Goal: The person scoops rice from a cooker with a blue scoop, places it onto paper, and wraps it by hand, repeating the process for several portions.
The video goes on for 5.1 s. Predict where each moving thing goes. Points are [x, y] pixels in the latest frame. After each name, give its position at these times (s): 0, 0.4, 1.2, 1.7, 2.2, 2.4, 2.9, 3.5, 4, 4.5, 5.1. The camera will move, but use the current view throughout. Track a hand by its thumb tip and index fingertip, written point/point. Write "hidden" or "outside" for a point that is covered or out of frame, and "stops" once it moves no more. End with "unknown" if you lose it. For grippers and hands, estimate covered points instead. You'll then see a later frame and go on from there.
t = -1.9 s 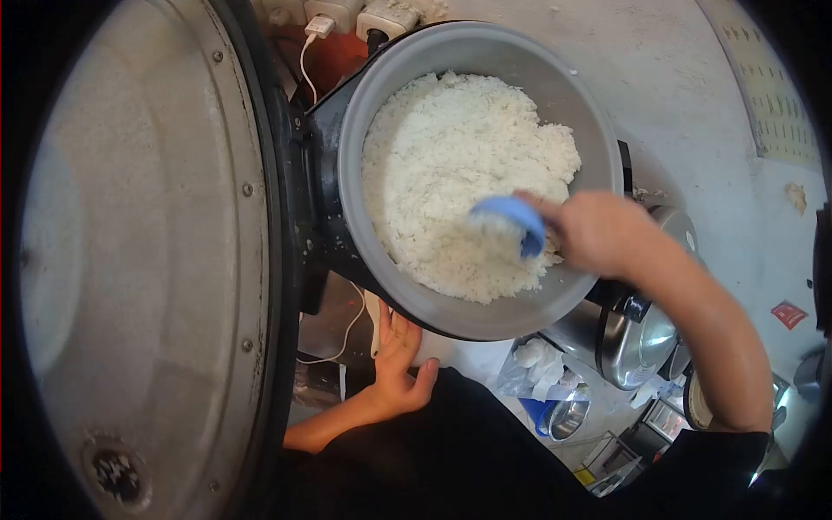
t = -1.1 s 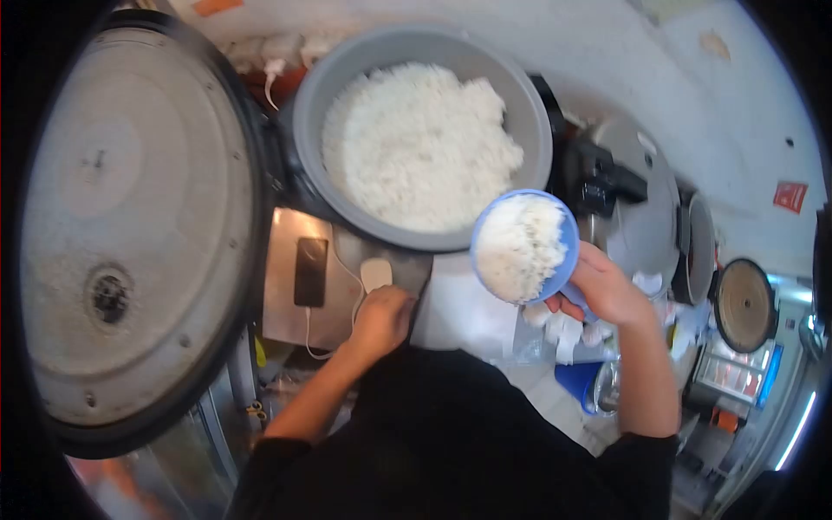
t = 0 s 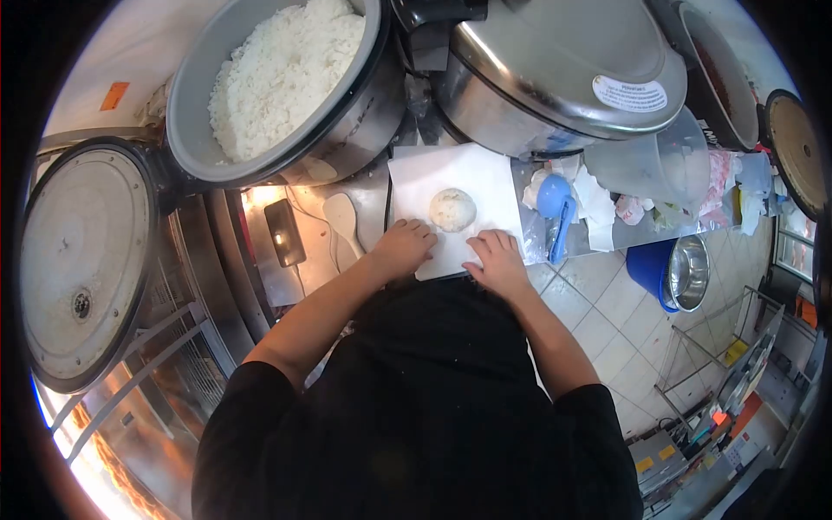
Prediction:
blue plastic rice scoop: [555, 200] [555, 200] [555, 200] [555, 200] [555, 200] [555, 200] [555, 200] [555, 200] [555, 200] [555, 200] [572, 199]
white wrapping paper sheet: [454, 209] [453, 214] [455, 228] [450, 219] [453, 225] [456, 238] [451, 236] [450, 236] [486, 230] [613, 242] [574, 235]
molded portion of white rice: [452, 209] [452, 209] [452, 209] [452, 209] [452, 209] [452, 219] [452, 240] [449, 240] [500, 237] [647, 250] hidden
left hand: [426, 256]/[430, 243] [423, 255]/[426, 245] [426, 221]/[419, 226] [426, 198]/[434, 177] [425, 194]/[431, 183] [422, 237]/[425, 233] [417, 250]/[421, 241] [429, 238]/[428, 229] [486, 229]/[464, 213] [594, 255]/[582, 232] [427, 257]/[427, 247]
right hand: [468, 260]/[470, 239] [473, 247]/[474, 240] [484, 217]/[492, 224] [470, 196]/[465, 169] [479, 214]/[480, 209] [492, 239]/[488, 237] [477, 245]/[479, 235] [473, 248]/[475, 233] [483, 257]/[483, 243] [602, 234]/[606, 226] [580, 216]/[597, 196]

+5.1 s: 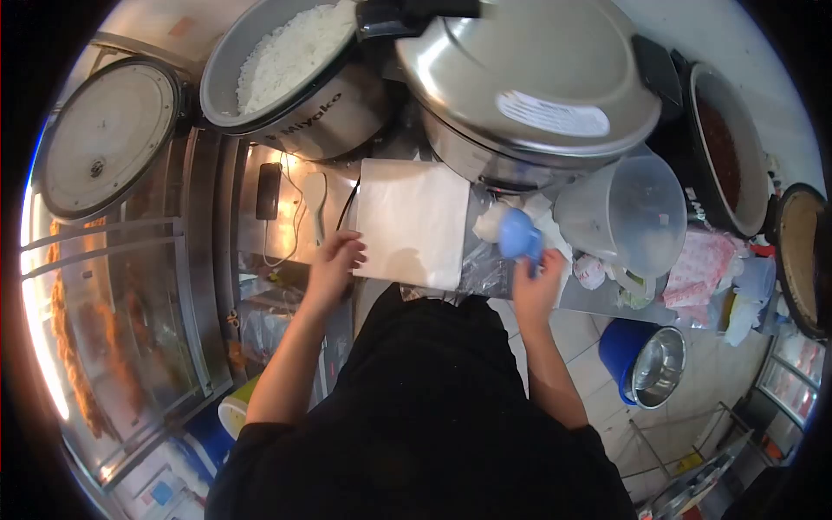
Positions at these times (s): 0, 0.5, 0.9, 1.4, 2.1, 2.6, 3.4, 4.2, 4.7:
blue plastic rice scoop: [520, 238] [273, 10] [284, 57] [296, 73] [264, 102] [272, 60] [273, 67] [421, 224] [533, 219]
molded portion of white rice: hidden hidden hidden [289, 76] [260, 107] [265, 63] [265, 67] [399, 219] [399, 219]
left hand: [354, 242]/[359, 234] [242, 165]/[226, 143] [271, 167]/[249, 137] [266, 169]/[248, 139] [258, 169]/[242, 135] [238, 173]/[231, 135] [241, 175]/[237, 139] [360, 264]/[369, 245] [380, 263]/[381, 249]
right hand: [523, 258]/[548, 243] [284, 0]/outside [290, 46]/[291, 36] [302, 42]/[294, 52] [270, 85]/[261, 79] [272, 44]/[272, 56] [268, 60]/[274, 72] [420, 253]/[428, 226] [534, 233]/[550, 214]

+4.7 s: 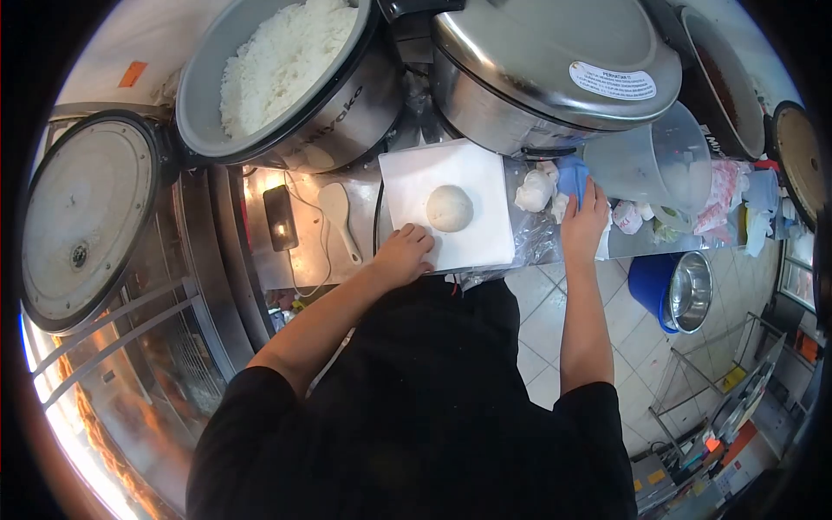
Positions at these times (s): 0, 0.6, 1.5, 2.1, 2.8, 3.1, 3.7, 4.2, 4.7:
blue plastic rice scoop: [572, 179] [572, 179] [572, 179] [572, 179] [572, 179] [572, 179] [572, 179] [576, 179] [451, 140]
white wrapping paper sheet: [447, 208] [445, 208] [445, 208] [444, 225] [450, 214] [445, 225] [473, 226] [552, 234] [543, 229]
molded portion of white rice: [449, 208] [449, 208] [449, 208] [449, 212] [450, 217] [445, 225] [473, 226] [551, 234] hidden
left hand: [430, 261]/[428, 246] [422, 256]/[422, 244] [421, 185]/[423, 166] [406, 230]/[411, 226] [423, 200]/[421, 191] [419, 228]/[421, 215] [470, 213]/[469, 208] [552, 250]/[548, 213] [342, 210]/[323, 197]
right hand: [577, 193]/[591, 172] [490, 244]/[480, 234] [475, 190]/[476, 171] [476, 247]/[471, 245] [470, 214]/[478, 201] [458, 249]/[467, 233] [474, 255]/[484, 227] [582, 203]/[591, 180] [484, 165]/[468, 85]

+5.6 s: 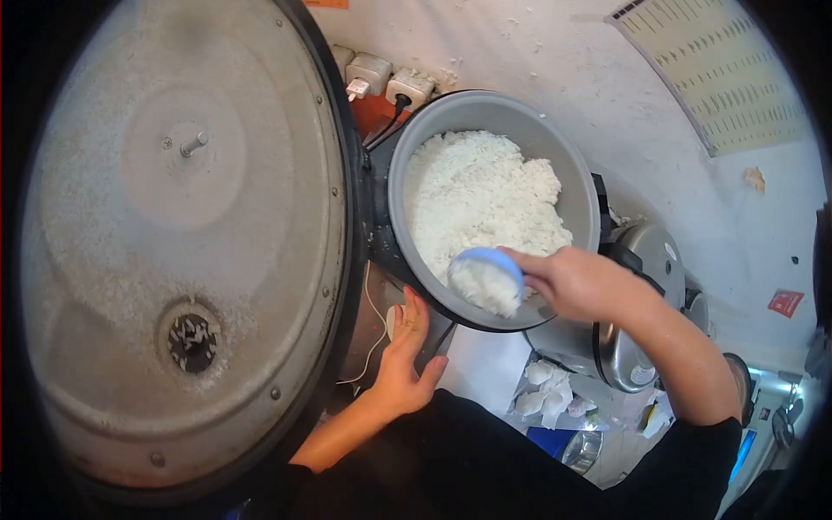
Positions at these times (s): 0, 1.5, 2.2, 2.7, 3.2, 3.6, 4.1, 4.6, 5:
blue plastic rice scoop: [487, 279] [667, 337] [652, 378] stops
white wrapping paper sheet: [485, 367] [485, 367] [478, 373] [481, 366] [480, 379] [472, 379] [477, 374] [476, 366] [479, 376]
molded portion of white rice: [485, 286] [531, 408] [531, 408] [531, 408] [527, 407] [524, 406] [520, 405] [514, 397] [526, 401]
left hand: [441, 356]/[419, 294] [451, 392]/[452, 390] [451, 391]/[448, 389] [480, 347]/[488, 332] [469, 362]/[475, 362] [455, 377]/[466, 371] [459, 373]/[473, 364] [474, 346]/[474, 337] [465, 369]/[472, 365]
right hand: [531, 280]/[512, 254] [640, 391]/[652, 386] [480, 416]/[483, 416] [505, 374]/[516, 366] [501, 394]/[501, 392] [479, 405]/[483, 397] [487, 390]/[499, 382] [499, 370]/[500, 370] [478, 399]/[494, 386]

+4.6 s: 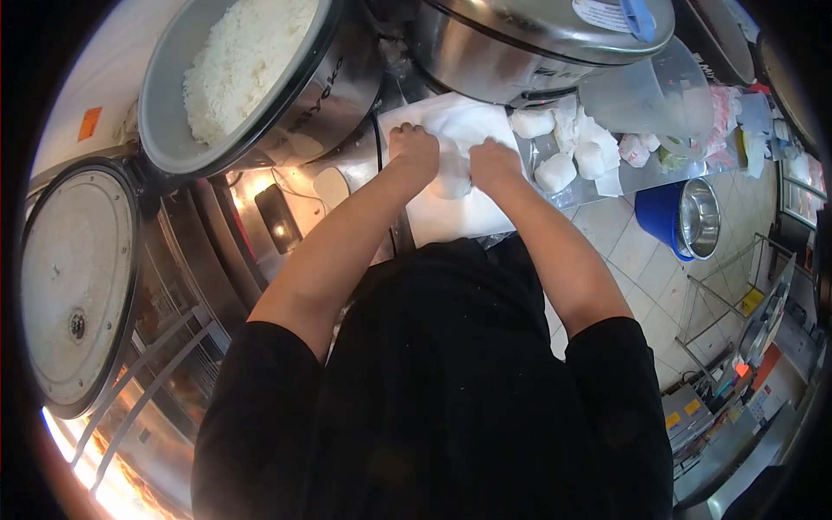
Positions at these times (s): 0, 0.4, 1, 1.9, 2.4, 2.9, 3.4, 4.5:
blue plastic rice scoop: [637, 16] [637, 16] [637, 16] [637, 16] [637, 16] [637, 16] [637, 16] [497, 239]
white wrapping paper sheet: [450, 170] [450, 180] [471, 171] [522, 156] [588, 167] [583, 128] [573, 131] [573, 131]
white wrapping paper sheet: hidden [463, 146] [463, 146] [454, 166] [459, 144] [446, 158] [438, 156] [458, 162]
molded portion of white rice: [450, 173] [445, 167] [490, 163] [611, 165] [620, 163] [629, 123] hidden hidden
left hand: [425, 152]/[415, 143] [422, 182]/[425, 172] [484, 180]/[451, 171] [471, 147]/[463, 146] [531, 186]/[510, 138] [484, 169]/[439, 145] [483, 188]/[458, 152] [446, 149]/[433, 131]
right hand: [476, 157]/[481, 155] [468, 205]/[477, 179] [468, 215]/[472, 194] [525, 159]/[506, 147] [574, 171]/[585, 150] [578, 137]/[597, 110] outside [521, 214]/[506, 203]

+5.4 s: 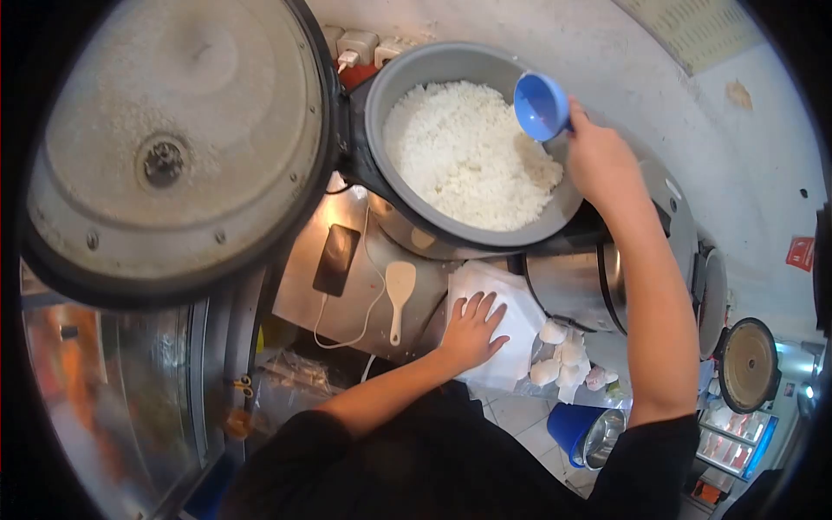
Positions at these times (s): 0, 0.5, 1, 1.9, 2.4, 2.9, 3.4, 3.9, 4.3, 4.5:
blue plastic rice scoop: [542, 107] [435, 114] [483, 204] [457, 210] [419, 158] [499, 200] [526, 338] [585, 342] [670, 241] [672, 246]
molded portion of white rice: hidden hidden [473, 209] [450, 214] [412, 160] [493, 197] [492, 283] [490, 329] stops
left hand: [499, 336]/[498, 298] [427, 286]/[402, 218] [417, 280]/[398, 215] [417, 278]/[401, 215] [413, 278]/[402, 217] [377, 254]/[379, 246] [446, 351]/[459, 329] [456, 353]/[461, 332] [456, 354]/[456, 348] [470, 340]/[469, 338]
right hand: [577, 130]/[578, 104] [462, 107]/[449, 88] [528, 186]/[484, 164] [499, 199]/[468, 181] [453, 151]/[426, 133] [552, 198]/[520, 159] [529, 367]/[548, 349] [571, 376]/[595, 370] [661, 310]/[672, 298] [507, 374]/[522, 355]

